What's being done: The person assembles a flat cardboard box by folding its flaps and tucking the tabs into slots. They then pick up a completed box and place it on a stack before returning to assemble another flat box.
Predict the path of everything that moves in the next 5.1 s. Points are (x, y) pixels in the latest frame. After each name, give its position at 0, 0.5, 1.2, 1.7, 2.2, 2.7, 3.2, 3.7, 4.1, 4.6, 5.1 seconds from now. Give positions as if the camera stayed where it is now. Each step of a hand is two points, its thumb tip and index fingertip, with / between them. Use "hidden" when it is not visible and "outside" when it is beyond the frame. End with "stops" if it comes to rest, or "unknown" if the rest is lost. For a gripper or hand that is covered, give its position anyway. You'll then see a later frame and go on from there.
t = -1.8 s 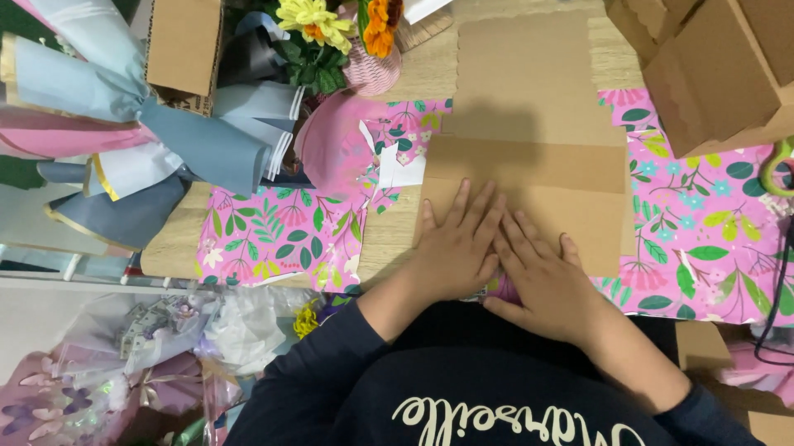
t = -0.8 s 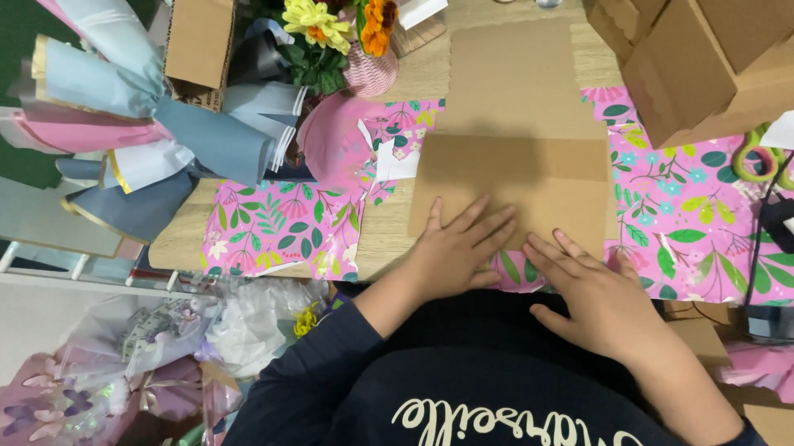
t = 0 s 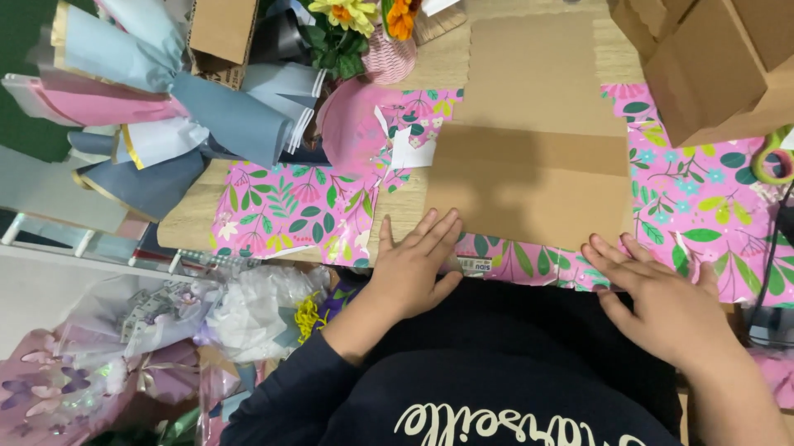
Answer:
flat brown cardboard box blank: (530, 167) (525, 167) (526, 226) (529, 232) (530, 234) (539, 172) (524, 161) (524, 157) (527, 155) (534, 152) (538, 150)
left hand: (459, 275)/(461, 223) (443, 229)/(416, 193) (437, 233)/(413, 241) (457, 240)/(457, 216) (463, 245)/(465, 230) (462, 228)/(450, 226) (466, 210)/(414, 168) (464, 223)/(484, 199) (531, 252)/(504, 190) (471, 214)/(443, 179) (474, 210)/(460, 208)
right hand: (606, 295)/(583, 250) (602, 253)/(633, 221) (616, 272)/(626, 248) (625, 249)/(599, 241) (602, 256)/(583, 243) (597, 229)/(624, 257) (581, 203)/(639, 159) (576, 197)/(607, 160) (532, 228)/(540, 179) (540, 221)/(550, 171) (545, 221)/(558, 176)

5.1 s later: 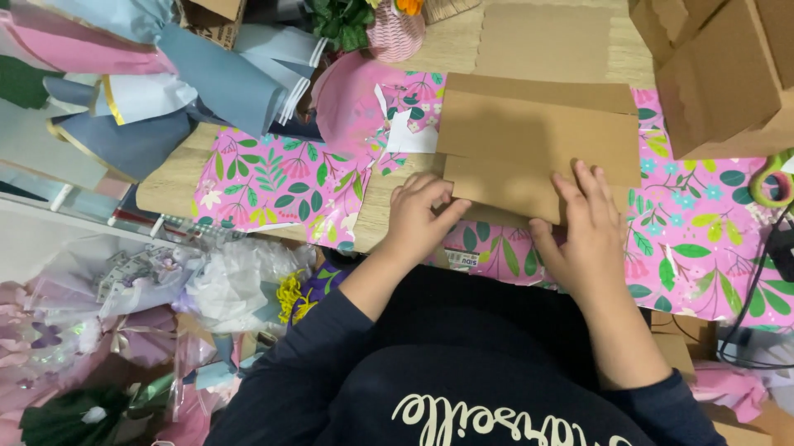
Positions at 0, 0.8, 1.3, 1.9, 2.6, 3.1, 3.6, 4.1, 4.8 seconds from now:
flat brown cardboard box blank: (537, 149) (531, 144) (512, 146) (515, 189) (513, 239) (507, 251) (451, 213) (438, 139) (552, 171)
left hand: (466, 204)/(451, 201) (463, 201)/(445, 198) (433, 177)/(433, 186) (453, 226)/(427, 189) (473, 270)/(468, 275) (481, 289)/(480, 293) (332, 213)/(339, 209) (354, 181)/(367, 173) (436, 228)/(434, 232)
right hand: (537, 223)/(555, 178) (531, 208)/(542, 165) (544, 197)/(557, 179) (592, 214)/(592, 204) (542, 262)/(538, 261) (549, 278)/(551, 274) (719, 265)/(722, 283) (472, 287)/(507, 208) (554, 262)/(584, 235)

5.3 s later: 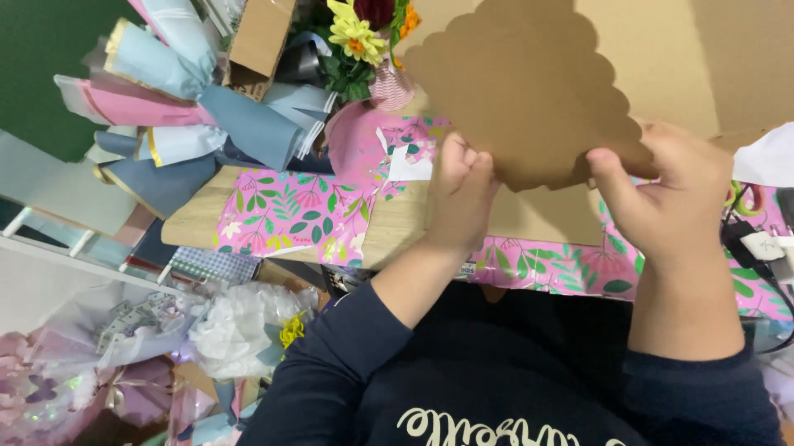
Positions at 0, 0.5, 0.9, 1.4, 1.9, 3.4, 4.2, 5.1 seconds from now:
flat brown cardboard box blank: (546, 93) (525, 146) (497, 182) (499, 163) (501, 162) (496, 153) stops
left hand: (491, 160)/(485, 140) (422, 205)/(392, 175) (468, 272)/(462, 248) (473, 249)/(473, 235) (474, 240)/(470, 239) (480, 236)/(472, 193) (507, 246)/(496, 200) (449, 241)/(451, 230)
right hand: (594, 149)/(596, 171) (549, 220)/(547, 214) (533, 268)/(530, 247) (528, 247)/(524, 240) (528, 246)/(528, 245) (470, 239)/(477, 199) (521, 222)/(525, 186) (547, 228)/(531, 228)

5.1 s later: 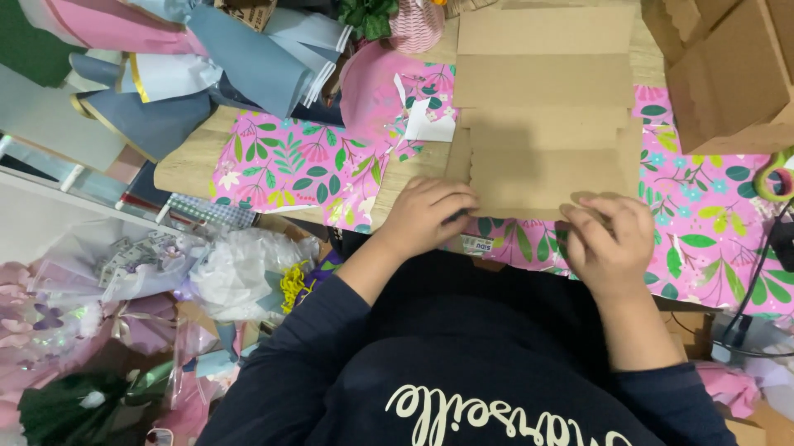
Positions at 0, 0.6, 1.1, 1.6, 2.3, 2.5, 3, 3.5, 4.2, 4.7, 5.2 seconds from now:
flat brown cardboard box blank: (543, 118) (540, 172) (533, 153) (527, 133) (520, 136) (518, 131) (520, 126) (517, 129) (515, 130) (522, 131) (522, 127)
left hand: (469, 215)/(474, 205) (463, 205)/(451, 156) (453, 191)/(442, 194) (532, 236)/(538, 218) (556, 226)/(552, 207) (552, 220)/(552, 201) (549, 216)/(546, 191) (537, 207)/(549, 194) (545, 185)/(544, 186) (538, 230)/(553, 191) (449, 188)/(460, 137)
right hand: (584, 214)/(566, 212) (688, 257)/(684, 253) (670, 217)/(664, 205) (637, 213)/(652, 166) (606, 231)/(611, 226) (619, 216)/(631, 205) (571, 233)/(589, 205) (587, 216)/(594, 207) (586, 207)/(591, 200) (547, 235)/(577, 199) (571, 223)/(583, 198)

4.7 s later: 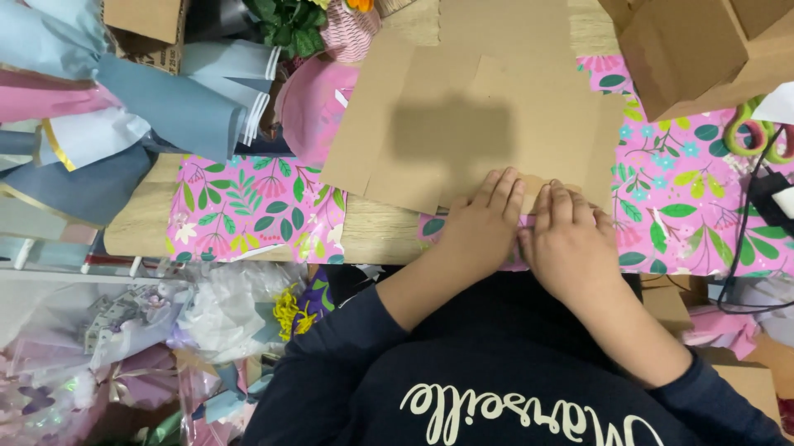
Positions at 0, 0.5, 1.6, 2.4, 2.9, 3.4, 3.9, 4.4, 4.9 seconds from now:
flat brown cardboard box blank: (478, 128) (475, 128) (466, 142) (463, 143) (461, 133) stops
left hand: (514, 227)/(521, 184) (412, 206)/(412, 151) (420, 220)/(417, 213) (429, 251)/(416, 212) (405, 242)/(403, 216) (399, 200)/(386, 174) (397, 179)/(391, 161) (451, 230)/(420, 183) (452, 271)/(424, 183)
right hand: (523, 232)/(546, 190) (544, 217)/(552, 187) (484, 189)/(488, 187) (451, 246)/(441, 220) (461, 207)/(463, 202) (451, 175)/(449, 144) (437, 163)/(449, 140) (444, 176)/(443, 169) (440, 240)/(435, 189)

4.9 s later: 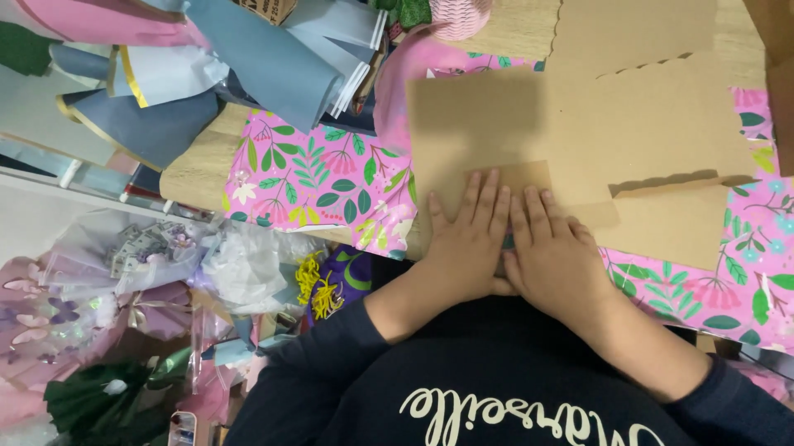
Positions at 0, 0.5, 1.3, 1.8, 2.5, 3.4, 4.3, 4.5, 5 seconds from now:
flat brown cardboard box blank: (564, 142) (564, 149) (558, 150) (556, 144) (568, 153) (580, 156) (579, 139) (582, 130) (563, 116)
left hand: (515, 290)/(507, 192) (475, 283)/(487, 218) (441, 222)/(440, 193) (446, 202)/(445, 191) (423, 206)/(407, 168) (456, 199)/(422, 165) (464, 208)/(437, 166) (562, 273)/(576, 248) (579, 245)/(575, 185)
right hand: (509, 255)/(515, 200) (528, 245)/(528, 203) (469, 219)/(483, 179) (464, 210)/(481, 190) (478, 260)/(477, 235) (587, 258)/(603, 262) (597, 228)/(620, 177) (592, 230)/(613, 170) (596, 220)/(591, 165)

